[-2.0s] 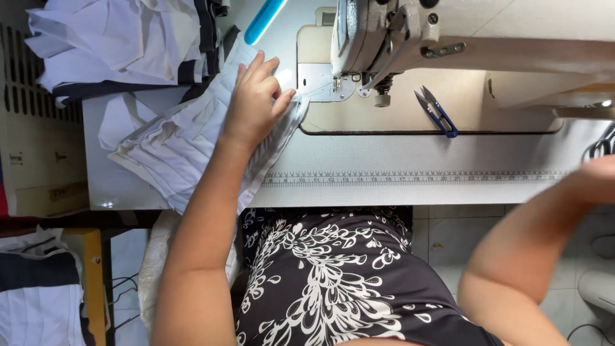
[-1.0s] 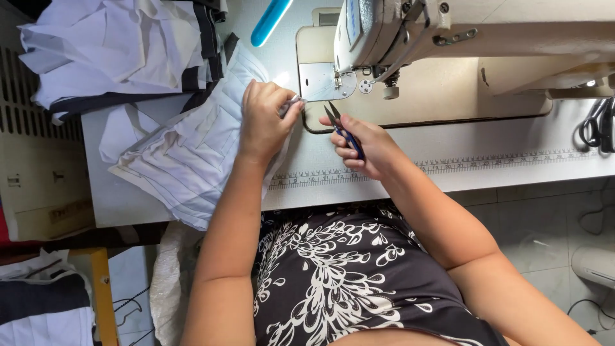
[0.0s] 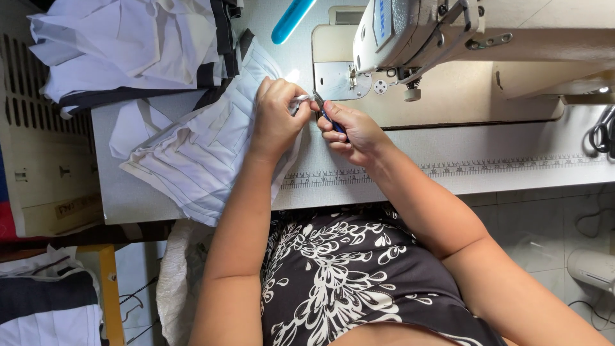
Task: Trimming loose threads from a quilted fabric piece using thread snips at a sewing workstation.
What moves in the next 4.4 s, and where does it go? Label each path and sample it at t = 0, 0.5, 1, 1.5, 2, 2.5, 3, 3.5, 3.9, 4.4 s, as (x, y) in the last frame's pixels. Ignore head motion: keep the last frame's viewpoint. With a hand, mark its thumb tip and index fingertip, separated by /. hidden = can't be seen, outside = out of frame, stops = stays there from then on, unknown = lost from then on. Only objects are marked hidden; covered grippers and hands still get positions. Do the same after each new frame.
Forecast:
white and dark grey quilted fabric piece: (219, 137) (224, 138) (238, 139) (239, 140) (237, 142) (237, 142) (238, 143) (237, 149) (235, 139) (235, 139)
blue-handled thread snips: (328, 116) (372, 140) (372, 146) (354, 135) (347, 133) (337, 132) (349, 127) (356, 130) stops
left hand: (308, 104)/(304, 101) (329, 130)/(332, 109) (323, 132)/(318, 131) (319, 131)/(319, 131) (314, 129)/(315, 130) (315, 126)/(315, 128) (309, 134)/(309, 136) (210, 257)/(200, 246) (318, 140)/(327, 130) (325, 116)/(323, 119)
right hand: (325, 97)/(323, 111) (370, 122)/(355, 122) (364, 152)/(359, 129) (353, 141)/(351, 122) (350, 137)/(345, 123) (342, 137)/(335, 123) (351, 131)/(345, 118) (356, 135)/(347, 118) stops

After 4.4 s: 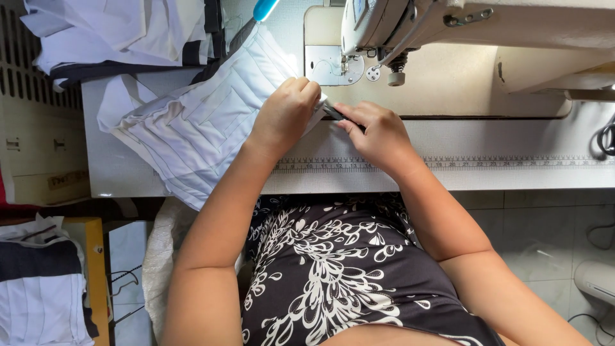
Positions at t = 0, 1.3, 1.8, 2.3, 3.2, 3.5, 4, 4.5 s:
blue-handled thread snips: (339, 115) (337, 110) (334, 108) (349, 104) (345, 121) (346, 123) (327, 119) (355, 109)
left hand: (313, 97)/(311, 101) (308, 91)/(312, 90) (310, 91)/(313, 90) (286, 103)/(283, 105) (289, 108)/(290, 104) (291, 103)/(292, 100) (289, 99)/(291, 99) (309, 127)/(301, 119)
right hand: (341, 120)/(334, 104) (337, 113)/(331, 99) (333, 112)/(325, 97) (346, 108)/(340, 92) (341, 132)/(338, 109) (342, 135)/(341, 110) (319, 122)/(317, 104) (348, 114)/(347, 93)

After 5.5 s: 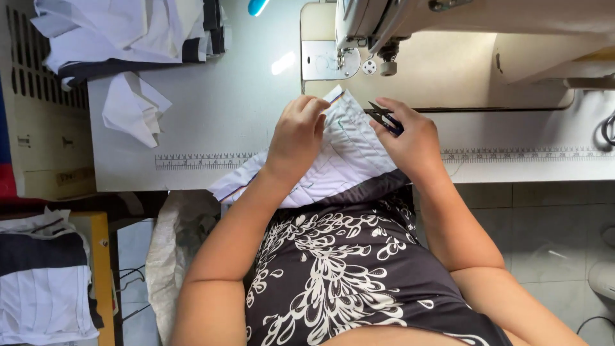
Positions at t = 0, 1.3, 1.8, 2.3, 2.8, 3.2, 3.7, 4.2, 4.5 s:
white and dark grey quilted fabric piece: (329, 159) (328, 165) (328, 165) (328, 162) (308, 169) (321, 166) (342, 119) (342, 121) (326, 118)
blue-handled thread snips: (385, 118) (353, 115) (354, 115) (371, 110) (355, 117) (387, 119) (464, 101) (430, 130) (422, 134)
left hand: (320, 116)/(327, 106) (329, 101)/(331, 104) (329, 100)/(331, 103) (169, 184)/(173, 188) (178, 249)/(171, 231) (222, 191)/(216, 191) (265, 112)/(243, 88) (293, 123)/(279, 122) (262, 119)/(239, 97)
right hand: (372, 124)/(377, 101) (352, 121)/(350, 107) (351, 121)/(351, 107) (360, 115)/(363, 97) (342, 122)/(344, 93) (374, 120)/(374, 115) (447, 99)/(448, 86) (409, 133)/(419, 134) (403, 135)/(413, 131)

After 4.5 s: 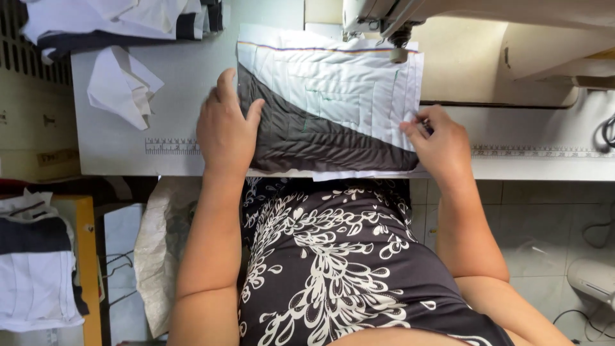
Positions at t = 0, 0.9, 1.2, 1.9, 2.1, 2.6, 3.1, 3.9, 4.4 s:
blue-handled thread snips: (426, 125) (378, 126) (373, 125) (367, 107) (364, 105) (364, 105) (386, 105) (372, 140) (287, 156)
left hand: (261, 102)/(237, 77) (311, 115)/(310, 115) (310, 112)/(309, 111) (344, 93)/(341, 100) (345, 91)/(341, 101) (345, 87)/(343, 101) (316, 109)/(316, 112) (255, 163)/(251, 161) (247, 161)/(246, 162)
right hand: (406, 125)/(417, 122) (368, 133)/(366, 110) (363, 131)/(362, 111) (366, 117)/(366, 98) (364, 113)/(363, 96) (363, 111)/(361, 96) (379, 110)/(379, 93) (356, 146)/(352, 125) (282, 159)/(275, 146)

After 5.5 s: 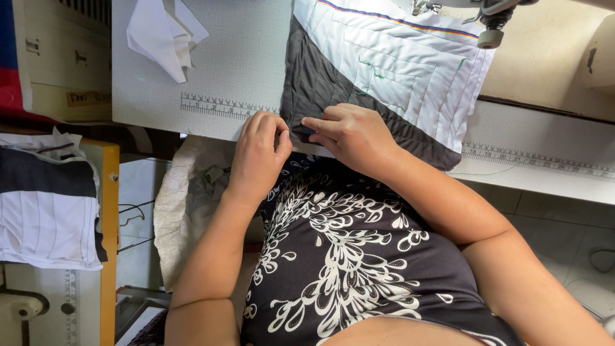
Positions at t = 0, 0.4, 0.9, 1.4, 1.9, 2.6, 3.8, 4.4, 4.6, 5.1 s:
blue-handled thread snips: (309, 132) (307, 133) (297, 136) (313, 134) (478, 115) (471, 199) (476, 168) (476, 169) (474, 167) (472, 165)
left hand: (282, 132)/(283, 133) (277, 132)/(277, 131) (278, 132)/(279, 134) (262, 143)/(262, 144) (322, 166)/(325, 161) (452, 172)/(455, 161) (464, 156)/(470, 154) stops
right hand: (311, 135)/(310, 124) (309, 137)/(306, 123) (300, 141)/(297, 126) (313, 135)/(307, 119) (457, 119)/(466, 95) (464, 185)/(463, 183) (478, 171)/(477, 162) (479, 171)/(479, 163) (476, 170)/(476, 163) (475, 167)/(475, 162)

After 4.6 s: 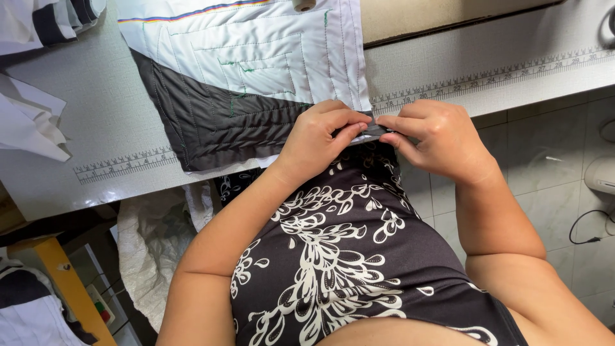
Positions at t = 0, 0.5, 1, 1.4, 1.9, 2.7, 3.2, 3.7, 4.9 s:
white and dark grey quilted fabric piece: (255, 72) (254, 73) (254, 71) (253, 75) (253, 75) (300, 152) (278, 118) (263, 108) (227, 109)
blue-handled thread snips: (381, 130) (378, 129) (376, 129) (404, 117) (371, 141) (515, 50) (370, 81) (428, 36) (402, 11)
left hand: (363, 124)/(368, 120) (362, 124)/(367, 119) (363, 123)/(368, 120) (330, 149)/(335, 148) (141, 274)/(127, 262) (108, 131)/(98, 125) (253, 122)/(224, 80) (170, 109)/(140, 90) (127, 157)/(81, 149)
right hand: (383, 132)/(382, 124) (381, 130)/(380, 124) (377, 132)/(376, 124) (389, 131)/(391, 106) (365, 142)/(357, 124) (470, 47)/(468, 29) (357, 84)/(353, 60) (414, 39)/(423, 4) (598, 3)/outside

